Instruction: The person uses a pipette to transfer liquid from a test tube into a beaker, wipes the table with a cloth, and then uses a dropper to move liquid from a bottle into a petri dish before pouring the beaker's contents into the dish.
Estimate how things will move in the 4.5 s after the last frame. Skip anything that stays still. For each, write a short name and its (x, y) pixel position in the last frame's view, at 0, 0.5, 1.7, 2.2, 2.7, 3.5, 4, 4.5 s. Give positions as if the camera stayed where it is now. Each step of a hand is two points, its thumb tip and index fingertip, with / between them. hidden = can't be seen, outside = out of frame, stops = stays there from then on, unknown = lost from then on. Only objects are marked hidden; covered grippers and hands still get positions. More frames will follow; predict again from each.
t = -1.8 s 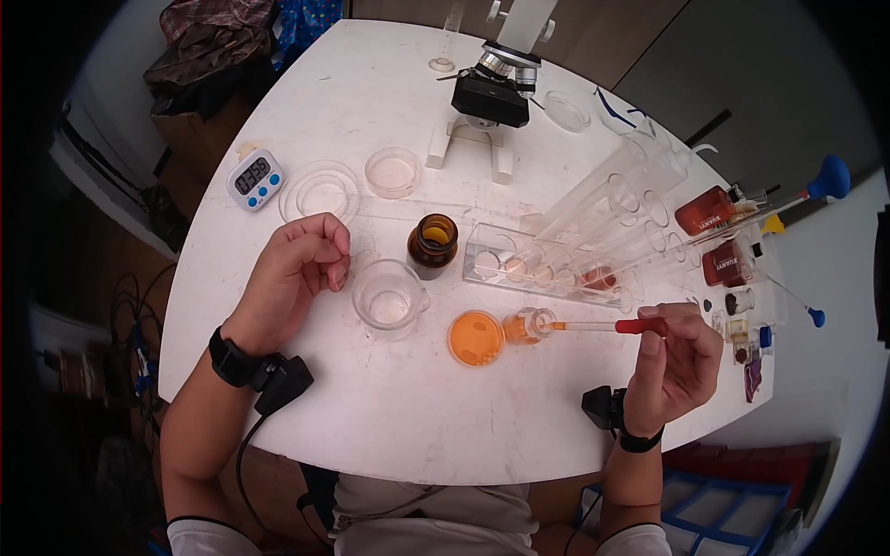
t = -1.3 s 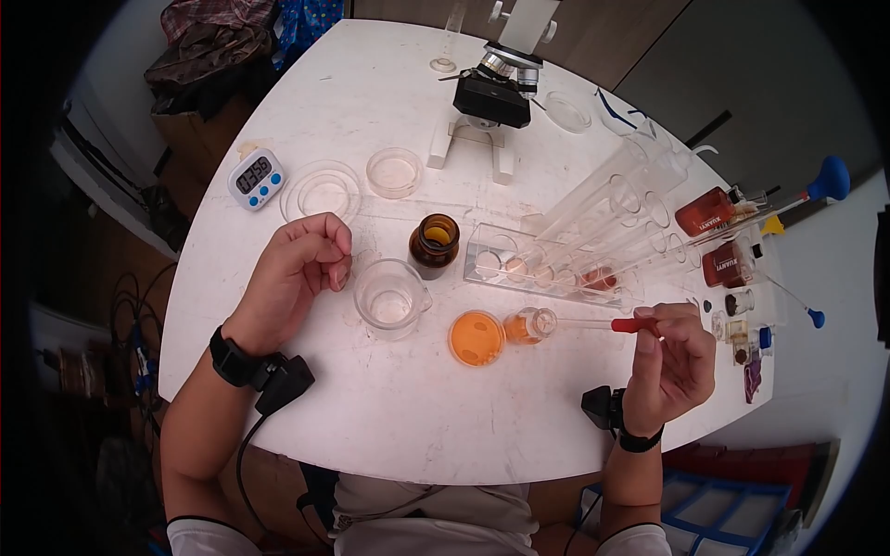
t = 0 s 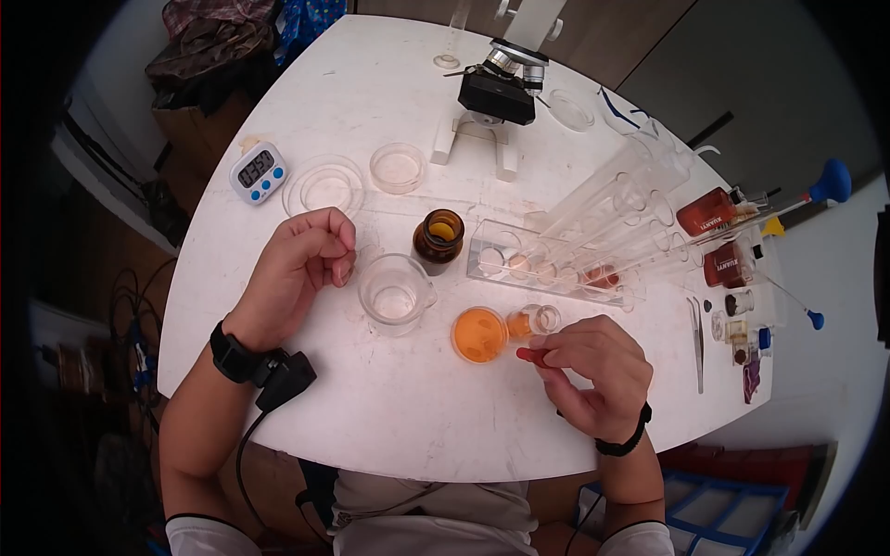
glass dropper with red rubber bulb: (516, 352) (515, 352) (518, 347) (617, 341) (623, 328) (614, 326) (606, 323) (602, 341)
right hand: (545, 362)/(553, 361) (546, 361)/(552, 354) (550, 353)/(559, 345) (639, 355)/(683, 345) (659, 343)/(689, 331) (645, 337)/(670, 334) (635, 332)/(655, 332) (629, 351)/(664, 349)

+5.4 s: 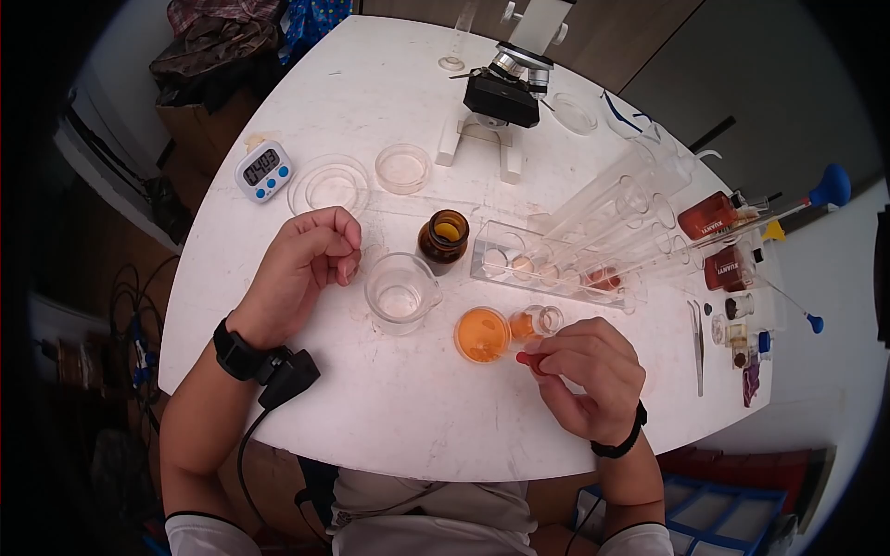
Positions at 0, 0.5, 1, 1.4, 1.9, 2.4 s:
glass dropper with red rubber bulb: (516, 356) (518, 355) (621, 331) (606, 327) stops
right hand: (542, 368)/(543, 362) (542, 362)/(554, 355) (649, 346)/(686, 334) (634, 336)/(667, 328) (633, 335)/(656, 332) (633, 336)/(666, 326)

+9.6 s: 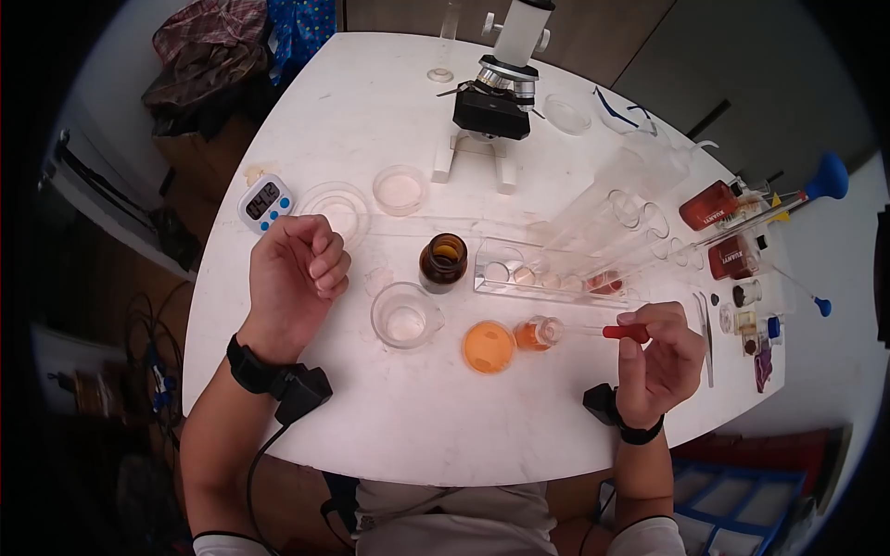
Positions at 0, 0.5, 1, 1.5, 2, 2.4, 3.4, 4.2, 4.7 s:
glass dropper with red rubber bulb: (598, 331) (597, 335) (597, 335) (596, 335) (614, 342) (540, 357) (524, 359) (572, 352) (606, 336)
left hand: (309, 215)/(309, 246) (307, 243)/(294, 274) (314, 243)/(301, 269) (308, 246)/(310, 264) (322, 279)/(318, 262) (322, 279)/(318, 261) (325, 255)/(312, 266) (320, 261)/(321, 256) (309, 213)/(316, 251)
right hand: (625, 337)/(652, 326) (626, 340)/(657, 332) (627, 340)/(650, 334) (627, 342)/(648, 339) (636, 352)/(671, 349) (566, 369)/(584, 366) (553, 369)/(553, 364) (594, 363)/(624, 356) (638, 344)/(670, 336)

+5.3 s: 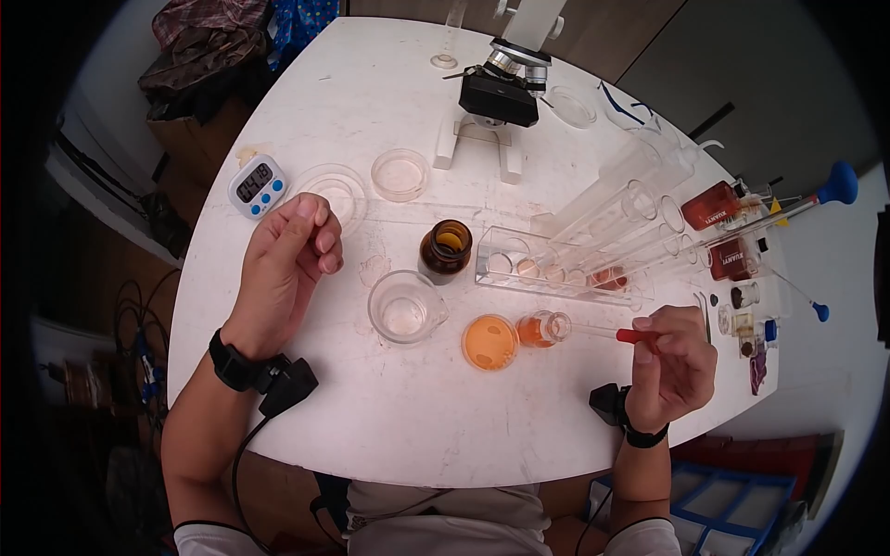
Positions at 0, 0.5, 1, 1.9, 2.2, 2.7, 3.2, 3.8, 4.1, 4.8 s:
glass dropper with red rubber bulb: (610, 334) (587, 359) (532, 363) (531, 364) (575, 355) (619, 335) (612, 333) (570, 359) (535, 363) (531, 363)
left hand: (313, 195)/(318, 226) (315, 224)/(315, 218) (308, 231)/(306, 230) (310, 243)/(308, 238) (311, 239)/(306, 240) (314, 195)/(314, 228) (318, 194)/(321, 235) (322, 222)/(324, 223) (317, 238)/(309, 238) (301, 229)/(306, 225)
right hand: (641, 339)/(665, 338) (620, 367)/(657, 366) (557, 375)/(566, 368) (555, 372)/(562, 368) (596, 366)/(627, 359) (650, 344)/(684, 335) (640, 338)/(661, 338) (597, 372)/(626, 368) (561, 376)/(577, 368) (561, 372)/(561, 367)

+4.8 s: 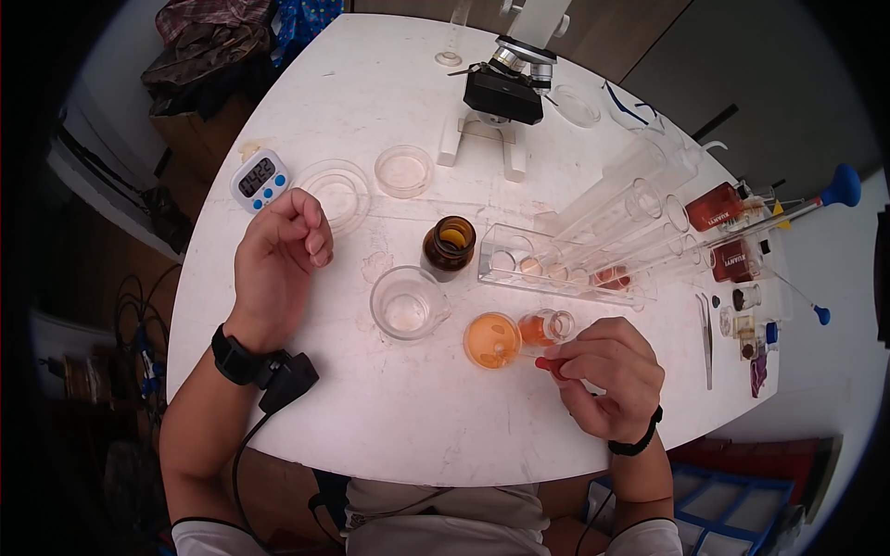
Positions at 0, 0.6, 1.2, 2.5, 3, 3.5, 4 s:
glass dropper with red rubber bulb: (534, 361) (533, 361) (639, 335) (617, 349) (541, 361) stops
left hand: (304, 223)/(309, 220) (315, 232)/(309, 235) (319, 191)/(311, 227) (319, 235)/(313, 231) (308, 222)/(308, 229) (303, 212)/(293, 243) (293, 226)/(293, 250)
right hand: (565, 371)/(565, 366) (556, 369)/(566, 361) (669, 350)/(705, 341) (644, 359)/(683, 355) (565, 374)/(583, 365) (563, 370)/(567, 367) (559, 370)/(569, 361)

